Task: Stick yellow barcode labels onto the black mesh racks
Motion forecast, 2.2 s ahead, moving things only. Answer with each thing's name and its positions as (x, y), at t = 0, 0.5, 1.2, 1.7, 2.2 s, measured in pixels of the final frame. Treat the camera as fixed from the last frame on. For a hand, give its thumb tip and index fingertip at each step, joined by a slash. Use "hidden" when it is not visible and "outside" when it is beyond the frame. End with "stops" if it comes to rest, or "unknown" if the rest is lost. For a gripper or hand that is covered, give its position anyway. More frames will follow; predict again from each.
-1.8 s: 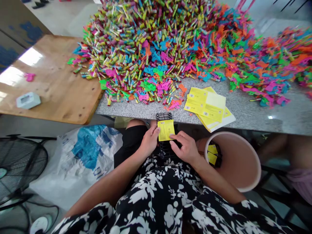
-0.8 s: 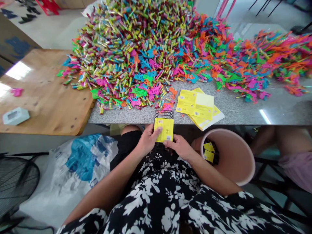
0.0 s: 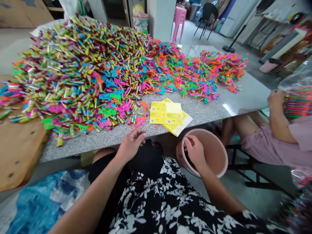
sheet of yellow barcode labels: (166, 113) (165, 112) (166, 109) (155, 125) (144, 139)
left hand: (146, 135)/(146, 133) (162, 137)/(161, 127) (153, 126)/(150, 115) (150, 125)/(153, 128) (137, 139)/(141, 132)
right hand: (186, 137)/(186, 137) (173, 109)/(178, 105) (175, 102)/(172, 101) (161, 106)/(157, 102) (146, 136)/(148, 132)

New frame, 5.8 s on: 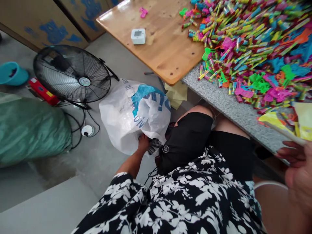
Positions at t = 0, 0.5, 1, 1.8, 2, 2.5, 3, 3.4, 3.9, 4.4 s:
yellow barcode label: hidden (272, 124) (290, 127) (280, 144) (282, 143) (267, 141) (254, 136) stops
black mesh rack: hidden (153, 143) (218, 152) (240, 143) (242, 143) (242, 141) (243, 139) (243, 139) (246, 138) (257, 145)

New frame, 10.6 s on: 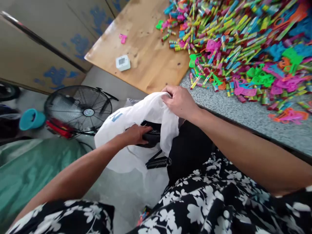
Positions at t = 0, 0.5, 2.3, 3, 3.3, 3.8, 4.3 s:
white plastic bag with blue print: (134, 133) (146, 140) (170, 177) stops
bunch of black mesh racks: (151, 133) (72, 151) (236, 159) (222, 158) (226, 158) (236, 163) (260, 168)
left hand: (148, 142)/(150, 129) (63, 176)/(43, 140) (220, 163)/(193, 137) (207, 157)/(194, 144) (223, 172)/(207, 151) (212, 163)/(203, 153) (234, 163)/(210, 143)
right hand: (164, 96)/(161, 98) (161, 102)/(163, 97) (281, 187)/(251, 157) (250, 157)/(240, 139) (250, 150)/(239, 138) (311, 218)/(291, 182) outside

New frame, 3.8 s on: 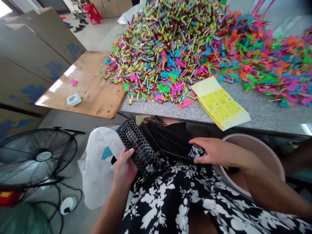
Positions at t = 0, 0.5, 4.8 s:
bunch of black mesh racks: (154, 143) (165, 139) (167, 137)
left hand: (136, 148)/(135, 145) (153, 144)/(146, 138) unknown
right hand: (194, 158)/(189, 142) (212, 156)/(205, 145) (160, 148)/(154, 132)

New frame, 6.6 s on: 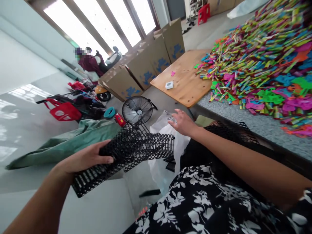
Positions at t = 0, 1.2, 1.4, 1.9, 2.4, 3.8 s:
white plastic bag with blue print: (168, 143) (175, 129) stops
bunch of black mesh racks: (227, 140) (243, 167) (251, 169) (233, 132) stops
bunch of black mesh racks: hidden (190, 154) (200, 152) (260, 178) (288, 197) (231, 153)
right hand: (169, 122)/(170, 119) (246, 145)/(243, 143) (287, 147)/(266, 144) outside outside outside

